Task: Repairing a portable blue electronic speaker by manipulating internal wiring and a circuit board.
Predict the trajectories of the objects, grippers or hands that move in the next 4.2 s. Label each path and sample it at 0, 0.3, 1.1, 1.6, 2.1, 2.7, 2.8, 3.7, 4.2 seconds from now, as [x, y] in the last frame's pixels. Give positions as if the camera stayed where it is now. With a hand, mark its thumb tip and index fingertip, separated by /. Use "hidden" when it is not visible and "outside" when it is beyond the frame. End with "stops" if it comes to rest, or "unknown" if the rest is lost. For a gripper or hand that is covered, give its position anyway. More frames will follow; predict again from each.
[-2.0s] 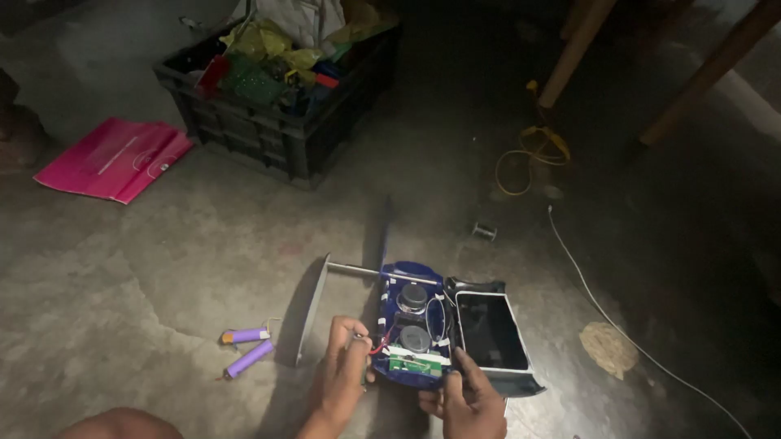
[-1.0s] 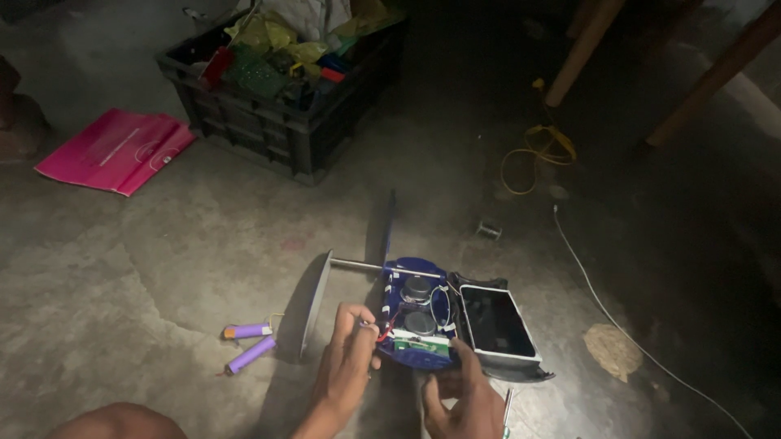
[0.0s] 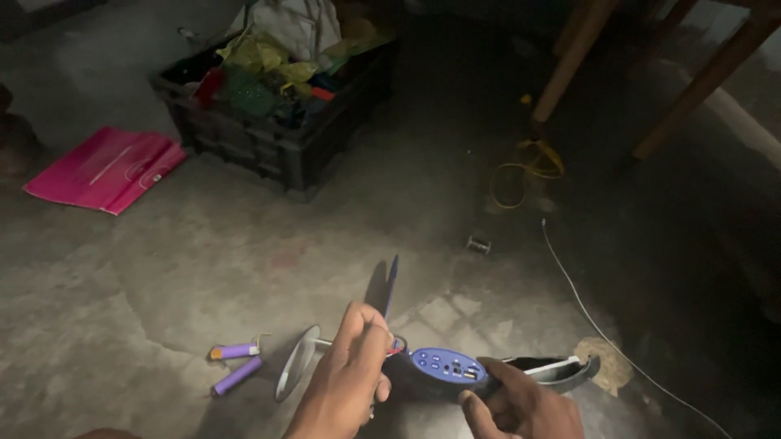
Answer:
left hand: [386, 326]/[383, 339] [386, 334]/[386, 343] [380, 354]/[384, 351] [380, 381]/[388, 375] [381, 378]/[385, 379] [382, 383]/[387, 378] [382, 370]/[384, 381] [371, 397]/[382, 379] [371, 408]/[380, 369]
right hand: [464, 394]/[484, 360] [482, 379]/[481, 359] [476, 388]/[486, 371] [479, 371]/[479, 369] [474, 391]/[483, 378] [470, 397]/[479, 379] [468, 396]/[478, 379] [466, 400]/[472, 372] [478, 403]/[479, 377]

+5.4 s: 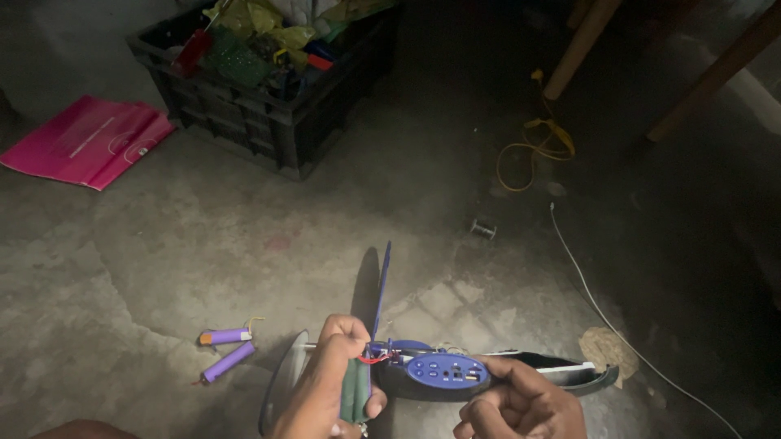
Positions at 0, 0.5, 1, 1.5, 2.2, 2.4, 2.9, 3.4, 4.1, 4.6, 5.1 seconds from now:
right hand: [481, 403]/[477, 373] [481, 405]/[475, 367] [479, 400]/[470, 361] [482, 407]/[475, 365] [485, 400]/[474, 368] [487, 400]/[476, 367] [475, 384]/[473, 368] [471, 396]/[480, 380] [468, 393]/[477, 383] [467, 392]/[485, 390] [457, 390]/[476, 381]

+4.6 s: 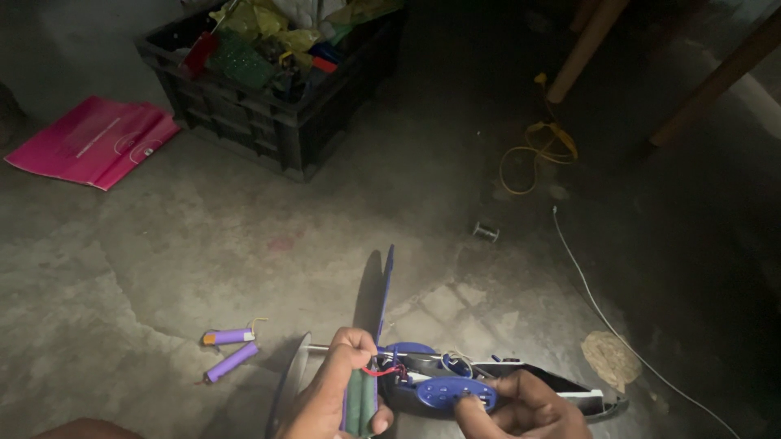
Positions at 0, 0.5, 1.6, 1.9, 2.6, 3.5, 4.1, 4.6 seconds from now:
opened blue portable speaker: [448, 379] [446, 381] [437, 382] [427, 378] [421, 365] [424, 359] [431, 373] [431, 373]
purple and green battery pack: [360, 401] [360, 402] [365, 410] [368, 412] [367, 414] hidden hidden [361, 431]
left hand: [360, 351]/[369, 357] [357, 352]/[367, 357] [367, 356]/[374, 360] [370, 363]/[377, 359] [369, 369]/[377, 364] [366, 378]/[370, 374] [359, 387]/[363, 384] [362, 392]/[367, 395]
right hand: [469, 396]/[487, 394] [459, 394]/[478, 385] [438, 400]/[469, 383] [443, 402]/[470, 386] [428, 407]/[462, 392] [393, 428]/[429, 421] [398, 425]/[408, 402] [382, 433]/[385, 406]

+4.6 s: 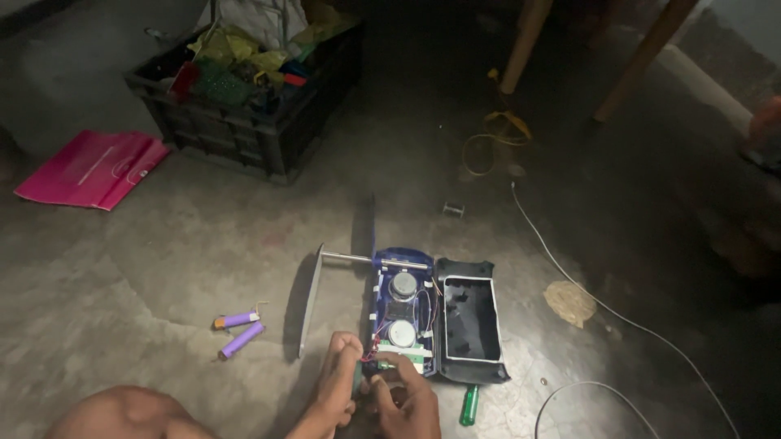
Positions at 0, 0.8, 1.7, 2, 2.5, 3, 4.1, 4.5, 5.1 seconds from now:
right hand: [375, 378]/[375, 356] [366, 371]/[363, 363] [363, 371]/[364, 368] [366, 372]/[364, 371] [380, 365]/[377, 365] [379, 362]/[377, 358] [373, 381]/[381, 362] [355, 409]/[382, 372] [353, 412]/[381, 380]

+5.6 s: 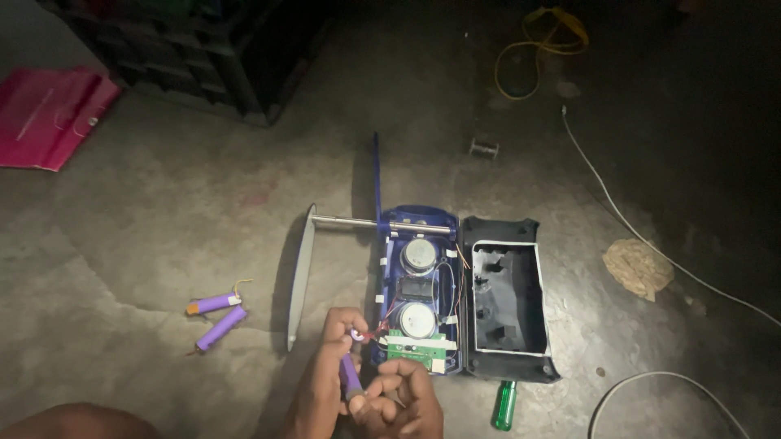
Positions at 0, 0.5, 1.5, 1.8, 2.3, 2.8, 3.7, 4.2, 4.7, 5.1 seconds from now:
purple and green battery pack: [351, 373] [351, 358] [342, 358] [335, 358] [333, 413] [381, 397] [376, 363] [377, 363] [379, 363] [375, 375]
left hand: [339, 339]/[363, 331] [342, 340]/[355, 328] [335, 338]/[353, 325] [324, 332]/[349, 339] [317, 391]/[357, 389] [370, 391]/[402, 373] [369, 371]/[386, 351] [366, 367]/[382, 352] [368, 367]/[385, 355] [359, 376]/[388, 369]
right hand: [358, 397]/[387, 366] [364, 369]/[391, 327] [378, 336]/[370, 335] [387, 344]/[385, 334] [395, 396]/[390, 385] [420, 393]/[409, 399] [412, 369]/[403, 367] [411, 371]/[404, 365] [415, 366]/[411, 353] [415, 364]/[407, 368]

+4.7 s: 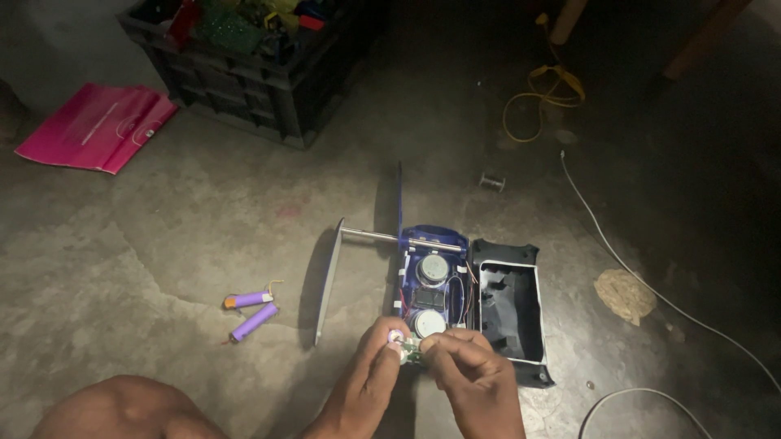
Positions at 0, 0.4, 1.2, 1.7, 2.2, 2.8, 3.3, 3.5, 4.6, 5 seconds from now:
purple and green battery pack: [399, 346] [395, 356] [401, 387] [403, 393] [357, 354] [357, 360] [368, 355] [374, 339] [363, 335] [366, 337]
left hand: [390, 348]/[404, 341] [382, 355]/[406, 353] [382, 380]/[410, 365] [394, 382]/[421, 359] [348, 330]/[364, 344] [342, 317]/[365, 340] [399, 360]/[396, 362] [401, 340]/[400, 349] [399, 331]/[398, 332] [400, 330]/[397, 338]
right hand: [428, 352]/[425, 342] [428, 351]/[420, 356] [417, 360]/[412, 373] [413, 359]/[416, 376] [442, 335]/[438, 350] [429, 321]/[417, 304] [432, 342]/[435, 344] [417, 343]/[413, 345] [415, 346]/[417, 328] [410, 353]/[411, 340]

